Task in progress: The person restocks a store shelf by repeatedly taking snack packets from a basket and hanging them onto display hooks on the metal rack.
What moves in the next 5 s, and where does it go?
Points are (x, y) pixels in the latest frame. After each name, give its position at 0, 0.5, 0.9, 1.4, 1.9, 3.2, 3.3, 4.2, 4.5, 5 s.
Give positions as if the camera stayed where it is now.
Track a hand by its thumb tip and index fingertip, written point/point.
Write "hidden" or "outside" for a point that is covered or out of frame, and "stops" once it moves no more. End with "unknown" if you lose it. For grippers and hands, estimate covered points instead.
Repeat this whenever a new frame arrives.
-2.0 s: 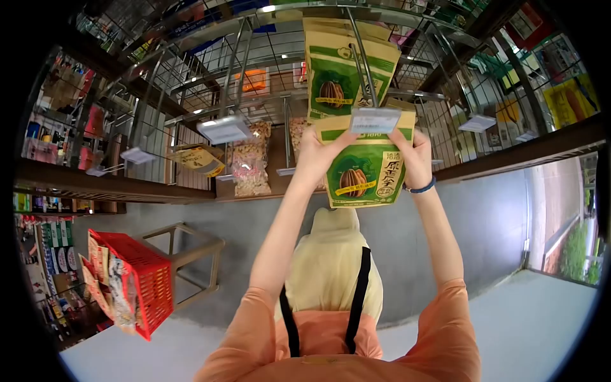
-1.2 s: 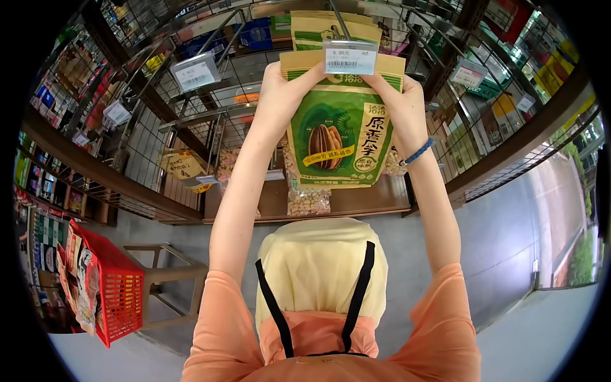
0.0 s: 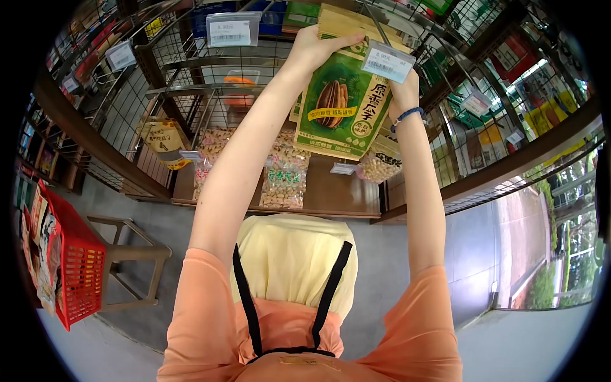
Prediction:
left hand: (356, 39)/(353, 34) (324, 67)/(311, 57) (226, 272)/(230, 268) (257, 230)/(254, 230) (167, 327)/(162, 326) outside outside unknown
right hand: (384, 52)/(381, 53) (380, 87)/(381, 80) (411, 261)/(406, 256) (280, 227)/(278, 233) (269, 238)/(290, 243) (413, 273)/(415, 274) (440, 264)/(439, 267) (128, 339)/(139, 336) (84, 319)/(94, 320) (30, 232)/(32, 231)

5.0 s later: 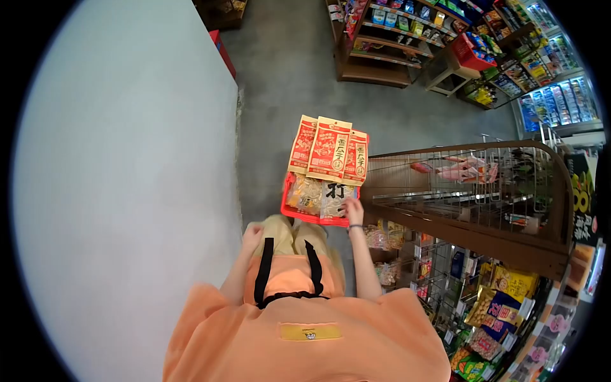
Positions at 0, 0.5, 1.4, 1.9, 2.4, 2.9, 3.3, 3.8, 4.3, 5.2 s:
red sunflower seed packets: (329, 149) (329, 149) (329, 160) (324, 209) (313, 251) (315, 316) (338, 353) (355, 369) (366, 365) (376, 325)
left hand: (262, 229)/(259, 228) (307, 147)/(304, 150) (314, 153)/(311, 152) (305, 202)/(303, 197) (294, 245)/(296, 236) (301, 308)/(305, 299) (337, 342)/(339, 334) (367, 361)/(365, 358) (376, 357)/(373, 355) (386, 321)/(382, 318)
right hand: (347, 200)/(347, 197) (356, 158)/(358, 157) (343, 160)/(347, 160) (341, 214)/(340, 213) (331, 255)/(329, 255) (331, 322)/(330, 319) (348, 361)/(350, 354) (357, 371)/(357, 367) (366, 367)/(368, 363) (380, 327)/(379, 325)

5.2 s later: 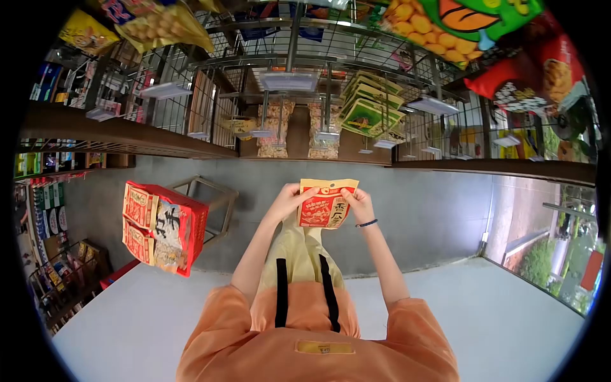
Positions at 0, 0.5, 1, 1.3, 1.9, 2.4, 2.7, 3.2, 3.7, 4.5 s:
red sunflower seed packets: (326, 203) (324, 146) (321, 142) (322, 141) (323, 138) (322, 126) (323, 114) (322, 93) stops
left hand: (316, 190)/(318, 191) (317, 136)/(317, 134) (317, 136)/(316, 131) (316, 132)/(316, 128) (316, 128)/(316, 121) (317, 119)/(317, 113) (319, 102)/(319, 96) (321, 82)/(319, 77) (317, 84)/(314, 75) (285, 164)/(286, 159)
right hand: (343, 191)/(339, 190) (337, 138)/(337, 135) (333, 138)/(333, 133) (335, 135)/(335, 129) (338, 132)/(337, 126) (338, 115)/(337, 111) (336, 103)/(334, 99) (338, 81)/(337, 78) (339, 82)/(338, 79) (319, 177)/(318, 173)

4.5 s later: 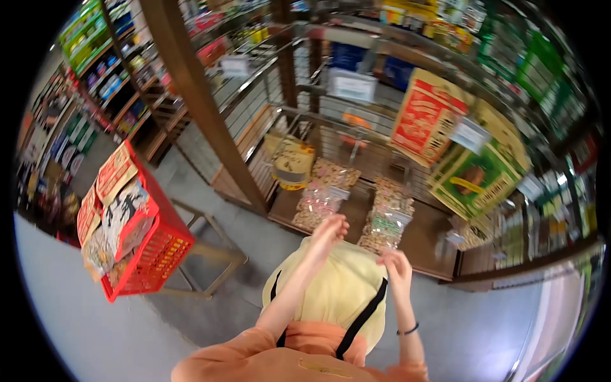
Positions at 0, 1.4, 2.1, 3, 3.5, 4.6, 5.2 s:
red sunflower seed packets: (89, 215) (89, 215) (89, 215) (89, 215) (89, 208) (56, 228) (46, 262)
left hand: (339, 222)/(342, 218) outside (92, 363)/(93, 349) (57, 258)/(62, 257) (77, 225)/(83, 239) (43, 243)/(50, 250) unknown
right hand: (387, 259)/(385, 253) (486, 375)/(480, 368) (104, 361)/(110, 338) (73, 213)/(82, 206) (81, 190)/(95, 187) (48, 211)/(61, 206) (38, 264)/(55, 264)

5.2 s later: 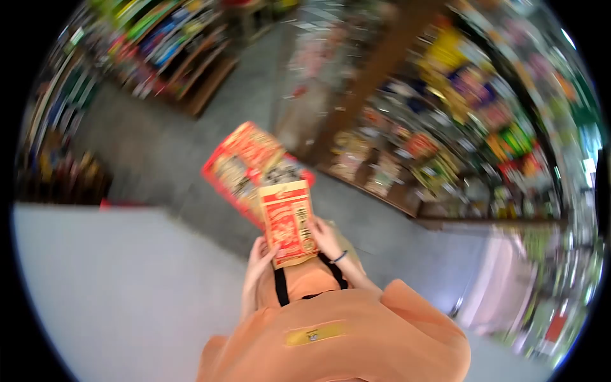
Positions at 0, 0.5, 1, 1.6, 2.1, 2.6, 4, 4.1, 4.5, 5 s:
red sunflower seed packets: (289, 223) (400, 239) (419, 248) (418, 218) (410, 197) (415, 171) (417, 151) stops
left hand: (278, 246)/(273, 240) (397, 256)/(392, 242) (426, 245)/(413, 239) (423, 200)/(419, 199) (413, 187)/(410, 188) (421, 167)/(420, 164) (421, 141)/(420, 136) (422, 141)/(421, 135) (413, 154)/(409, 140) (386, 191)/(387, 184)
right hand: (308, 223)/(308, 218) (413, 246)/(406, 243) (427, 257)/(418, 252) (427, 225)/(425, 222) (418, 195)/(415, 193) (424, 172)/(422, 169) (433, 153)/(433, 150) (432, 154)/(432, 151) (418, 160)/(426, 156) (395, 196)/(402, 186)

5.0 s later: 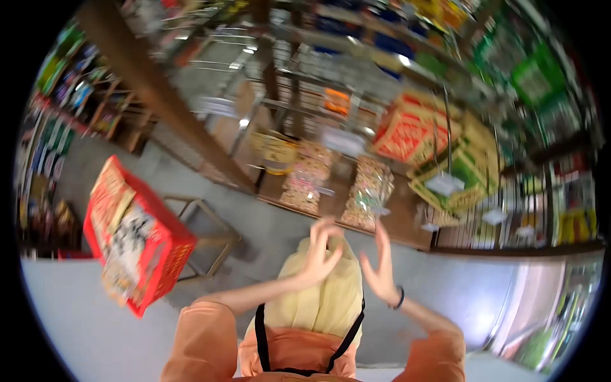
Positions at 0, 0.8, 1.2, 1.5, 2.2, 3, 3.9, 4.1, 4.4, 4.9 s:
red sunflower seed packets: (111, 194) (111, 194) (111, 194) (111, 194) (111, 194) (111, 194) (112, 193) (108, 190) (90, 196) (79, 255)
left hand: (339, 246)/(339, 230) outside outside outside (139, 346)/(141, 341) (83, 258)/(85, 257) (99, 201)/(104, 213) (95, 198)/(101, 209) (78, 210)/(86, 219) (60, 257)/(70, 259)
right hand: (364, 254)/(379, 228) (409, 356)/(405, 344) (408, 375)/(404, 369) (421, 380)/(416, 379) (391, 345)/(387, 348) (141, 254)/(144, 234) (119, 179)/(128, 170) (116, 182)/(124, 176) (93, 188)/(106, 177) (82, 236)/(103, 236)

